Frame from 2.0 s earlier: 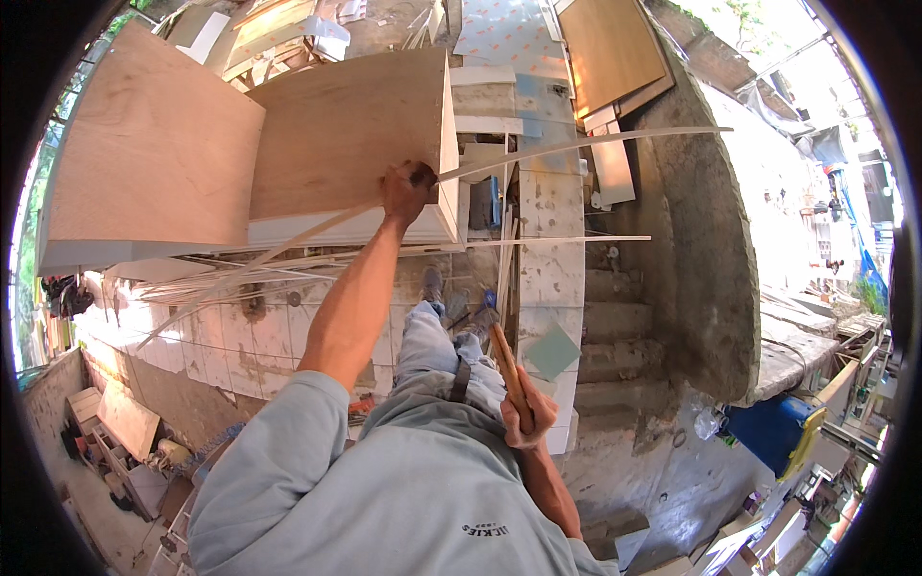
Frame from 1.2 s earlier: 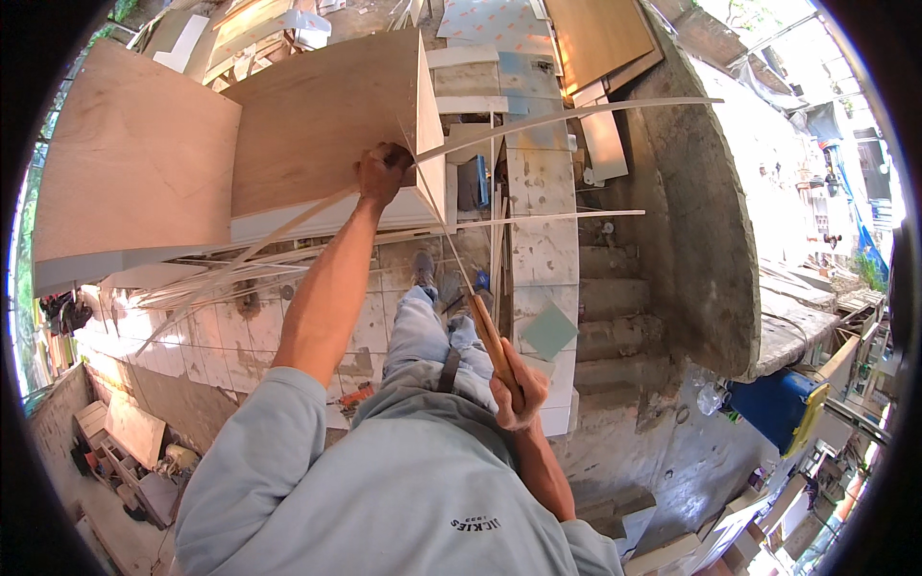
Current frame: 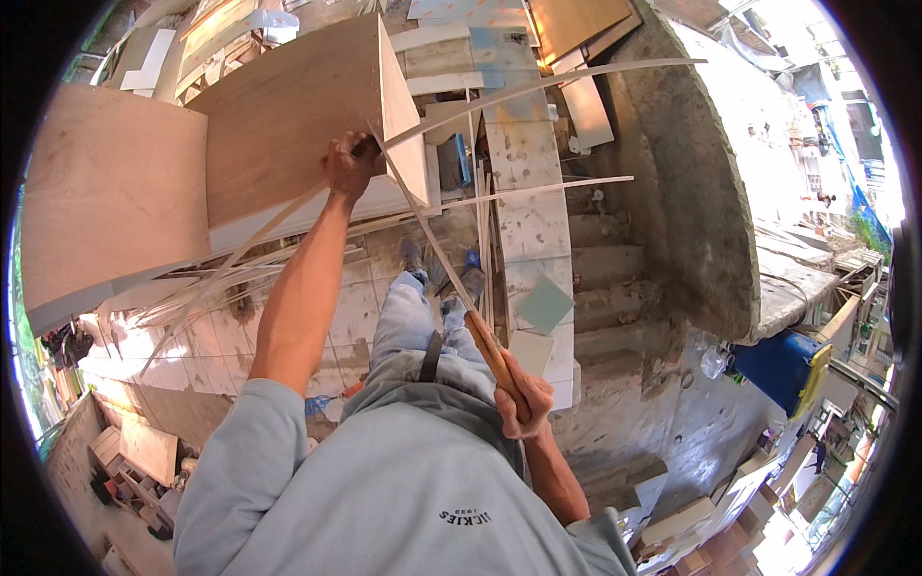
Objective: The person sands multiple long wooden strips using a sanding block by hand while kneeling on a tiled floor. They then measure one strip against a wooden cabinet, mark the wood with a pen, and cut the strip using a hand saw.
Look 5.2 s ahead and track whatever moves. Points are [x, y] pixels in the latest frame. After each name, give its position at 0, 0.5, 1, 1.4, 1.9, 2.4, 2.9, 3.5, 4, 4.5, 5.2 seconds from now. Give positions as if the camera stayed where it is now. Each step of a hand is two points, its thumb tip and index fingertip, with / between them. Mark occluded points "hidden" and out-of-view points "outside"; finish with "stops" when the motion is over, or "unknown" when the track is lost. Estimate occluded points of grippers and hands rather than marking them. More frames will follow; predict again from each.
hand saw with wooden handle: [444, 262] [445, 265] [447, 268] [448, 269] [440, 276] [441, 265] [450, 268] [427, 246] [413, 219] [405, 201] [426, 245]
right hand: [499, 389]/[507, 347] [497, 386]/[507, 343] [499, 389]/[507, 349] [508, 395]/[514, 356] [486, 402]/[494, 365] [496, 404]/[504, 365] [499, 400]/[506, 362] [475, 367]/[482, 326] [459, 337]/[466, 296] [453, 324]/[461, 281] [474, 358]/[481, 312]

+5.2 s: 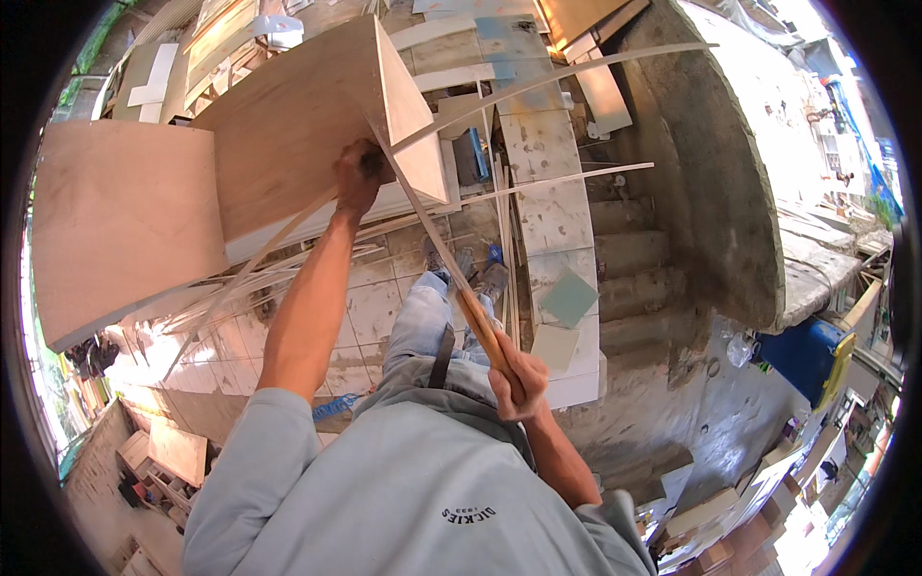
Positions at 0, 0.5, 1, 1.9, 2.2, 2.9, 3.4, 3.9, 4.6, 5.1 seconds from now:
hand saw with wooden handle: [444, 252] [453, 259] [447, 237] [434, 219] [440, 242] [457, 261] [448, 250] [449, 257] [444, 226] [583, 250]
long thin wooden strip: [386, 153] [385, 153] [387, 150] [381, 151] [378, 151] [299, 216] [286, 227] [285, 233] [289, 229] [287, 258]
right hand: [495, 363]/[502, 319] [497, 367]/[502, 326] [486, 347]/[491, 302] [484, 348]/[486, 303] [495, 366]/[498, 322] [498, 367]/[504, 324] [503, 364]/[506, 319] [494, 376]/[501, 329] [482, 338]/[489, 290] [582, 358]/[598, 320]

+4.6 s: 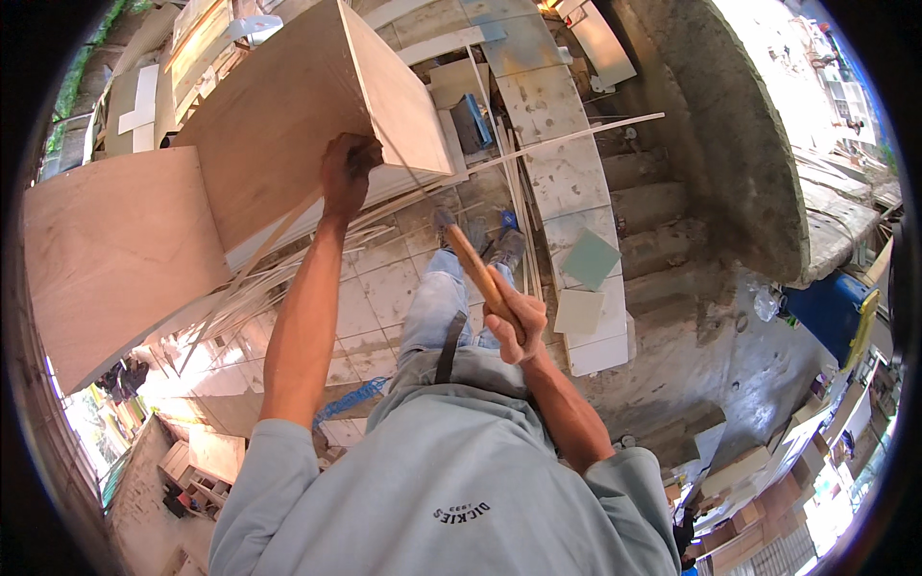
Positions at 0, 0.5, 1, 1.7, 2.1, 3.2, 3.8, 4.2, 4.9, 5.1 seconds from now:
hand saw with wooden handle: [435, 209] [595, 218] [521, 173] [264, 132] [277, 128] [276, 137] stops
long thin wooden strip: [282, 230] [295, 251] [288, 285] [275, 293] [281, 267] [142, 342] [163, 350] [155, 352] [140, 355] [140, 355]
long thin wooden strip: [461, 174] [461, 174] [461, 174] [461, 174] [461, 174] [461, 174] [461, 174] [461, 174] [442, 179] [459, 189]
left hand: [374, 157]/[372, 147] [352, 144]/[354, 131] [290, 218]/[286, 224] [249, 282]/[236, 262] [255, 265]/[244, 243] [67, 385]/[64, 387] [87, 392]/[83, 395] [343, 303]/[344, 287] [360, 315]/[349, 299] [361, 318]/[354, 302]
right hand: [495, 321]/[498, 269] [604, 334]/[619, 290] [561, 299]/[579, 243] [311, 198]/[290, 166] [315, 210]/[300, 181] [347, 234]/[334, 206] [526, 296]/[531, 290] [496, 318]/[488, 319] [481, 159]/[480, 161] [489, 174]/[481, 175]

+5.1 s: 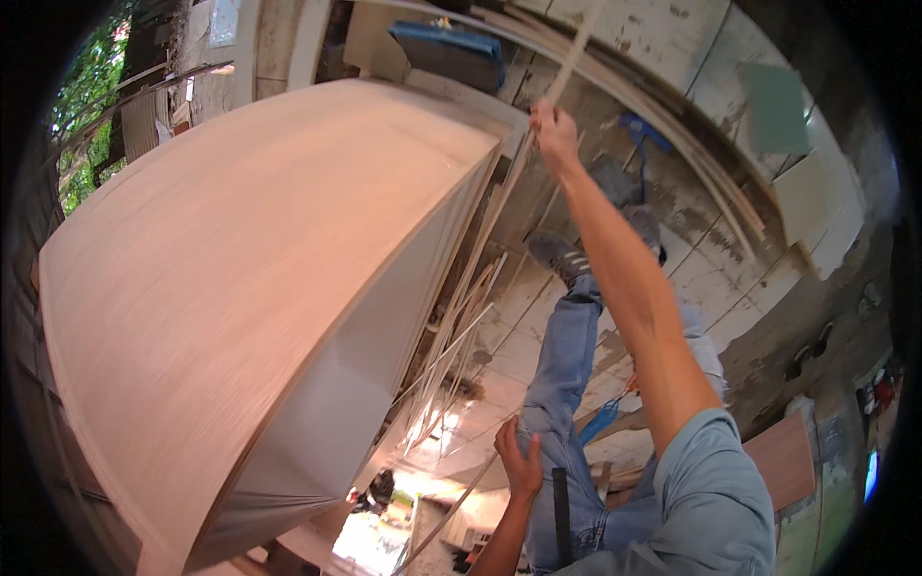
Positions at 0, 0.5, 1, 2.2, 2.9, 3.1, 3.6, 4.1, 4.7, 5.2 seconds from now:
hand saw with wooden handle: [184, 459] [184, 459] [184, 459] [184, 459] [139, 426] hidden hidden hidden hidden hidden
long thin wooden strip: [530, 141] [657, 206] [612, 242] [337, 339] [319, 327] [323, 283] [331, 215] [314, 170] [326, 187] [353, 166]
left hand: [536, 435]/[515, 417] [510, 431]/[480, 413] [453, 495]/[393, 486] [322, 522]/[289, 513] [305, 521]/[278, 519] [300, 500]/[265, 501] [281, 434]/[251, 413] [227, 392]/[162, 367] [227, 389]/[191, 366] [207, 365]/[232, 373]
right hand: [539, 101]/[531, 110] [762, 264]/[675, 246] unknown

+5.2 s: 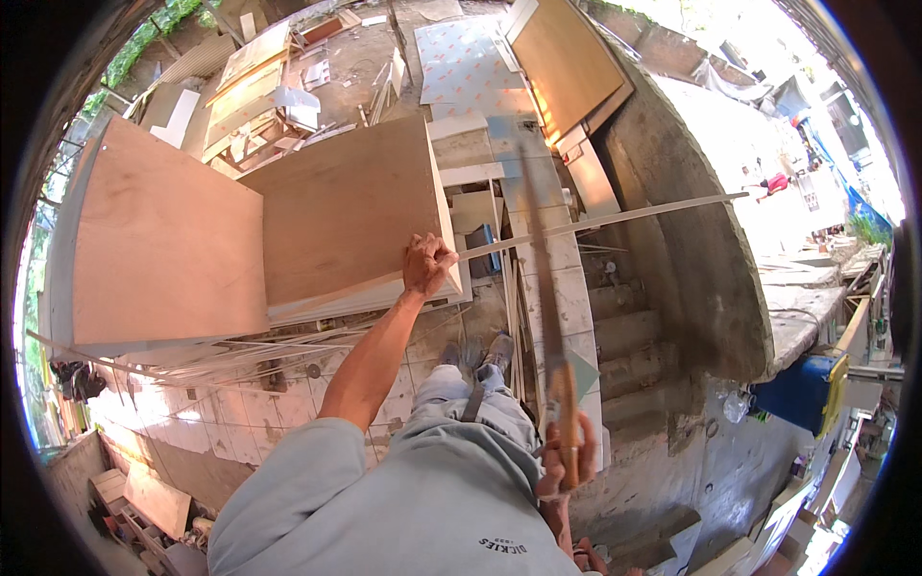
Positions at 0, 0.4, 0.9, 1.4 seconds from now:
hand saw with wooden handle: [552, 324] [489, 350] [484, 343] [481, 318]
right hand: [556, 454]/[584, 417] [499, 447]/[519, 413] [499, 466]/[520, 428] [490, 443]/[511, 401]

